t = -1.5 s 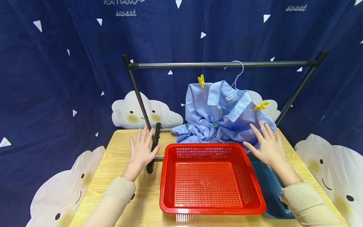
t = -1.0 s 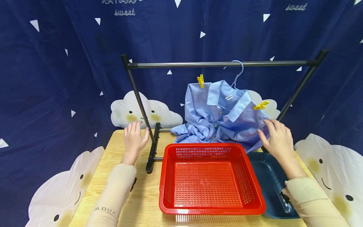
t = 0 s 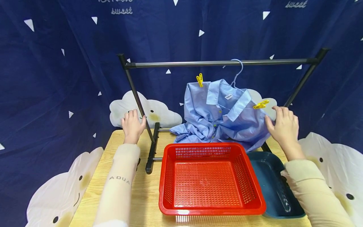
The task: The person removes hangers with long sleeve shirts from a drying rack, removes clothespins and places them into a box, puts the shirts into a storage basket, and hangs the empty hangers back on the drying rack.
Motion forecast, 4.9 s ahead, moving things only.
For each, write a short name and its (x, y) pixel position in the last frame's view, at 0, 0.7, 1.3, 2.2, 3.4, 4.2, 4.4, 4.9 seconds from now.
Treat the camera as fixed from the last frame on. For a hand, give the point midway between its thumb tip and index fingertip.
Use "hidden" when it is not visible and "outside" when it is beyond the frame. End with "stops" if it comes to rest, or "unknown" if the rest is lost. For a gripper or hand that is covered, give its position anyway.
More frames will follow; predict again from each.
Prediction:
light blue clothes hanger: (234, 81) (234, 81) (234, 82) (234, 82) (234, 80) (242, 76) (243, 75) (240, 79)
yellow clothespin: (261, 105) (261, 105) (260, 106) (260, 107) (263, 103) (271, 101) (272, 101) (271, 104)
yellow clothespin: (200, 79) (200, 79) (200, 79) (201, 79) (201, 79) (206, 73) (206, 73) (202, 76)
right hand: (272, 112) (267, 113) (263, 115) (264, 116) (268, 112) (274, 110) stops

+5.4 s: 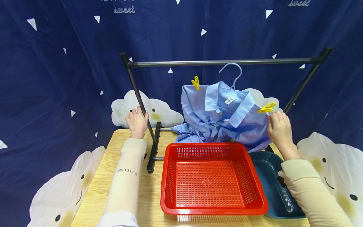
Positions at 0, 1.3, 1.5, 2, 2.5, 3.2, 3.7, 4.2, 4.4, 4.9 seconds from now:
light blue long sleeve shirt: (223, 119) (212, 126) (210, 126) (205, 125) (202, 123) (205, 120) (208, 128) (212, 136) (211, 142) (204, 150)
light blue clothes hanger: (234, 86) (210, 104) (208, 106) (210, 106) (217, 104) (235, 98) (243, 110) (250, 121) (246, 125) (228, 135)
yellow clothespin: (267, 108) (246, 119) (244, 121) (247, 120) (253, 118) (268, 117) (271, 131) (275, 145) (271, 148) (258, 153)
yellow clothespin: (196, 83) (176, 106) (173, 108) (166, 109) (162, 106) (169, 93) (179, 101) (188, 109) (188, 116) (182, 133)
right hand: (271, 115) (252, 123) (250, 124) (251, 122) (255, 120) (267, 120) unknown

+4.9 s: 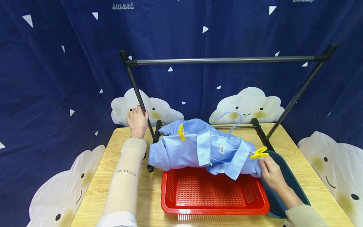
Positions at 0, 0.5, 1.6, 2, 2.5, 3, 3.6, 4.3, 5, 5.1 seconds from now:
light blue clothes hanger: (229, 135) (214, 131) (209, 131) stops
yellow clothespin: (260, 153) (245, 150) (239, 150) stops
yellow clothespin: (181, 132) (173, 138) (170, 140) stops
left hand: (145, 109) (145, 109) (144, 108) (146, 113) (158, 130) (163, 139) (165, 143) stops
right hand: (260, 161) (249, 158) (245, 158) stops

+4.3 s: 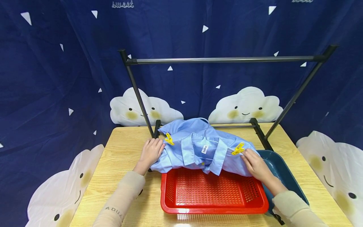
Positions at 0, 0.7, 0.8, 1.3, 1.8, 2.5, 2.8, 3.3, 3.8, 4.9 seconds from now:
yellow clothespin: (238, 149) (238, 149) (238, 149) (238, 149) (238, 149) (238, 148) (238, 148) (238, 149) (240, 148) (270, 141)
right hand: (243, 157) (244, 157) (244, 157) (247, 154) (249, 144) (241, 147) (241, 149) (241, 150) (244, 149) (272, 142)

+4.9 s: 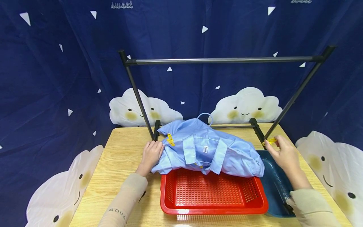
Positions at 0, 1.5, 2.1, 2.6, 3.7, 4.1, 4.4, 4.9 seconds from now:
yellow clothespin: (270, 141) (274, 161) hidden hidden hidden (265, 171) (266, 170) (268, 173)
right hand: (271, 142) (272, 160) (268, 166) (266, 166) (267, 170) (267, 170) (267, 168) (268, 165)

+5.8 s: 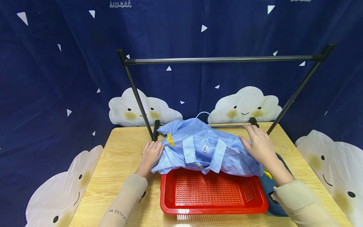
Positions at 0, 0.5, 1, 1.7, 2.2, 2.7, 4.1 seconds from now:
right hand: (243, 132) (216, 128) (198, 129) (178, 133) (171, 135) (169, 136) (170, 138)

